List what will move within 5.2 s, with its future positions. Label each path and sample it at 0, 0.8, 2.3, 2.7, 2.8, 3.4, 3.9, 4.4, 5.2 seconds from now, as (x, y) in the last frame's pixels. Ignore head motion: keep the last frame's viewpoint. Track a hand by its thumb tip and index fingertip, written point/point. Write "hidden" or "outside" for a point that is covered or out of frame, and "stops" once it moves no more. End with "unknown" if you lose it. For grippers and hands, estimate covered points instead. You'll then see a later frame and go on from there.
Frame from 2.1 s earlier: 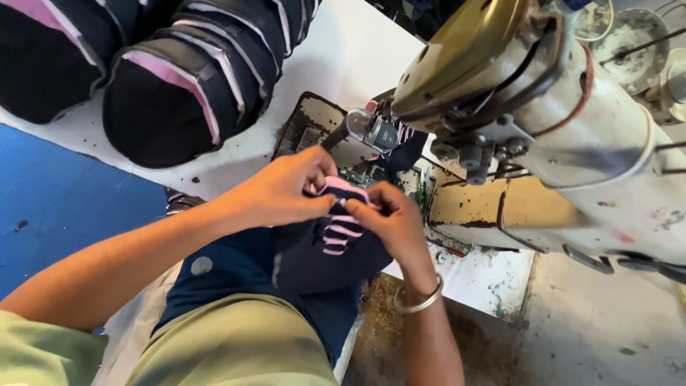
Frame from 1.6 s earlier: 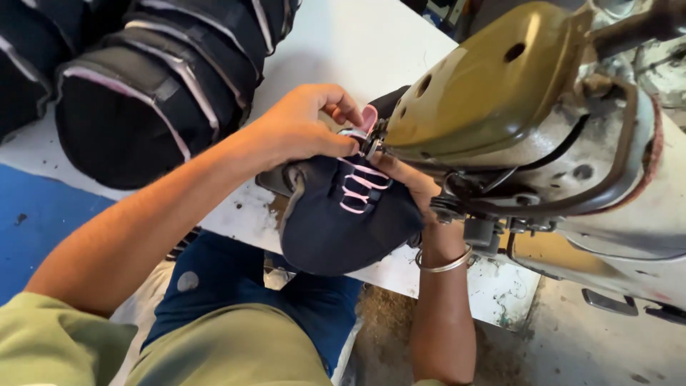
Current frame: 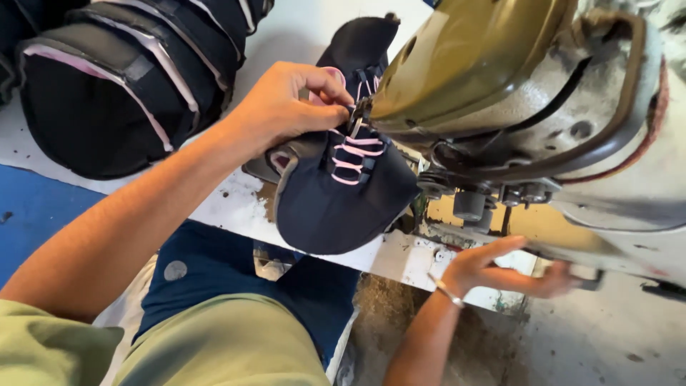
navy shoe upper with pink laces: (343, 188) (351, 193) (310, 227) (304, 231) (303, 238) stops
sewing machine reverse lever: (579, 280) (616, 287) (615, 281) stops
left hand: (343, 117)/(349, 113) (348, 125)/(353, 120) (311, 208)/(300, 155) (303, 195)/(282, 151) (323, 180)/(304, 133) (369, 164)/(373, 141) (352, 267)/(352, 261) (314, 295)/(316, 293) (312, 306)/(319, 296)
right hand: (530, 240)/(570, 263) (618, 279)/(631, 284) unknown

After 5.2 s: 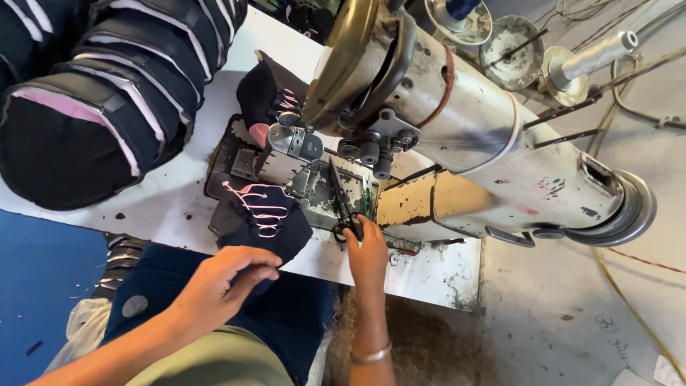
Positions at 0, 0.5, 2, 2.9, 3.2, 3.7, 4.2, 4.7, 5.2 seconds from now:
black scissors: (342, 206) (330, 262) (340, 211) stops
left hand: (268, 272)/(274, 262) (226, 231)/(230, 227) (263, 198)/(260, 192) (284, 135)/(278, 121) (286, 136)/(282, 118) (288, 134)/(284, 116) (254, 175)/(249, 169) (261, 134)/(254, 132) (271, 129)/(263, 125)
right hand: (341, 232)/(352, 219) (323, 280)/(320, 287) (275, 201)/(277, 192) (307, 137)/(313, 131) (306, 135)/(313, 129) (303, 131)/(309, 124) (288, 170)/(289, 155) (308, 146)/(306, 142) (315, 142)/(315, 141)

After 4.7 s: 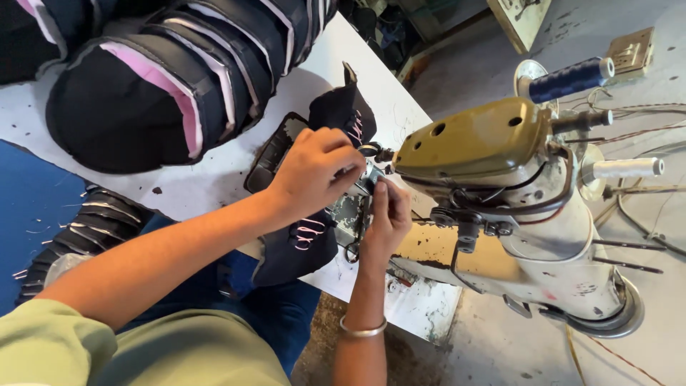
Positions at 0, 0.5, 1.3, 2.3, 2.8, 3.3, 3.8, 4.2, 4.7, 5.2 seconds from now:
navy shoe upper with pink laces: (297, 244) (297, 244) (297, 244) (297, 244) (297, 244) (297, 244) (302, 243) (308, 258) (320, 264) (316, 291)
left hand: (359, 176)/(355, 174) (361, 167)/(358, 163) (360, 165)/(356, 160) (360, 166)/(356, 161) (367, 175)/(371, 171) (312, 178)/(318, 167) (330, 199)/(332, 180) (286, 234)/(299, 217) (295, 258)/(303, 231) (301, 269)/(306, 242)
right hand: (380, 188)/(378, 181) (383, 183)/(382, 180) (378, 179)/(379, 177) (376, 178)/(377, 175) (376, 179)/(380, 176) (380, 227)/(380, 228) (338, 239)/(344, 226) (327, 253)/(340, 234) (302, 284)/(320, 263) (347, 270)/(342, 268)

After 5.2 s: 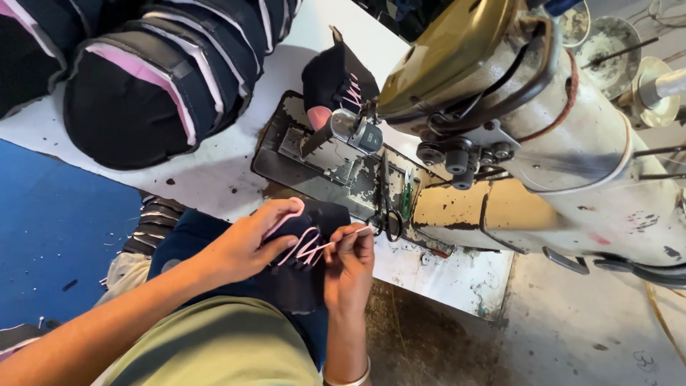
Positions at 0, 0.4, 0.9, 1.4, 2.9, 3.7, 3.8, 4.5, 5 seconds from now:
navy shoe upper with pink laces: (303, 255) (304, 247) (302, 244) (299, 253) (300, 285) (310, 272) (319, 258) (341, 176) (338, 170)
left hand: (293, 239)/(295, 211) (287, 239)/(310, 198) (296, 235)/(313, 213) (301, 231)/(314, 222) (297, 256)/(313, 226) (324, 248)/(328, 221) (329, 225)/(332, 202) (343, 115)/(349, 101) (341, 114)/(346, 104)
right hand: (345, 235)/(341, 234) (325, 236)/(324, 229) (323, 239)/(322, 236) (310, 242)/(317, 239) (325, 261)/(327, 248) (338, 252)/(341, 243) (343, 230)/(349, 227) (361, 125)/(357, 118) (367, 119)/(369, 112)

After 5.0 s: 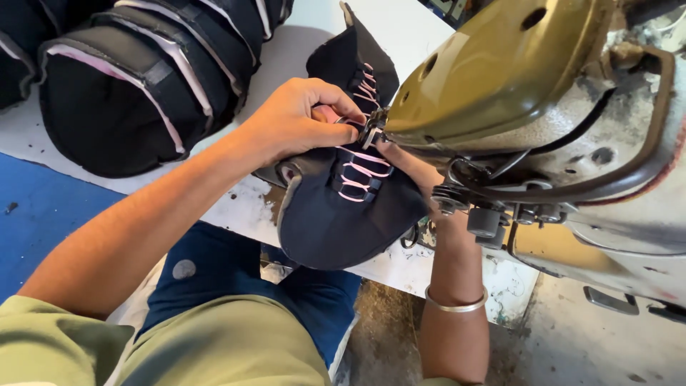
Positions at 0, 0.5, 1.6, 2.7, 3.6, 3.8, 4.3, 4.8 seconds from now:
navy shoe upper with pink laces: (348, 198) (352, 206) (353, 199) (348, 199) (332, 199) (332, 199) (349, 192) (356, 189)
navy shoe upper with pink laces: (353, 66) (353, 66) (353, 66) (353, 66) (383, 55) hidden hidden hidden
black scissors: (414, 234) (414, 234) (414, 234) (414, 234) (424, 249) (411, 224) (392, 223) (392, 223)
sewing machine reverse lever: (611, 300) (614, 309) (590, 312) (586, 313) (612, 305) stops
left hand: (351, 137)/(359, 122) (356, 142)/(363, 129) (356, 134)/(364, 123) (355, 138)/(362, 126) (381, 95)/(397, 33) (385, 88)/(393, 57) (358, 160)/(350, 64) (349, 160)/(333, 84)
right hand: (384, 145)/(389, 131) (566, 271)/(612, 293) (540, 269)/(574, 289) (542, 279)/(582, 300) (418, 240)/(377, 234) (399, 215)/(381, 217) (465, 256)/(474, 239) outside

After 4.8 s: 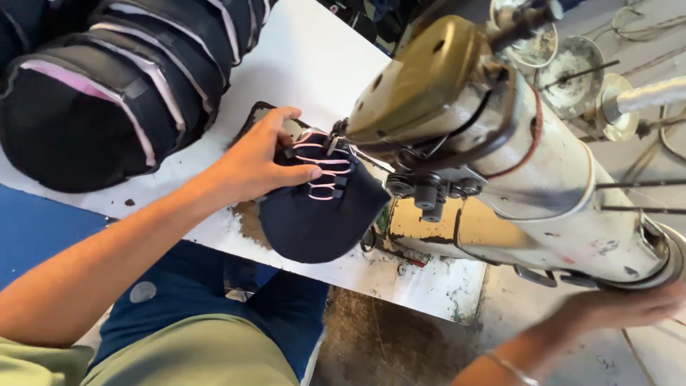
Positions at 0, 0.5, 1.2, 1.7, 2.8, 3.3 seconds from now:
navy shoe upper with pink laces: (320, 199) (361, 167) (321, 114) stops
sewing machine handwheel: (659, 264) (638, 263) (654, 268) (670, 282) stops
small metal bobbin cover: hidden (304, 147) (304, 147) hidden (250, 181) hidden
left hand: (314, 173)/(297, 112) (386, 189)/(375, 181) (338, 222)/(335, 181) (323, 162)/(320, 126) (258, 187)/(254, 173) (282, 151)/(300, 146)
right hand: (670, 291)/(674, 269) (677, 251)/(657, 248) (683, 289)/(672, 266) (333, 242)/(329, 242) (353, 231)/(353, 229) (376, 216)/(385, 212)

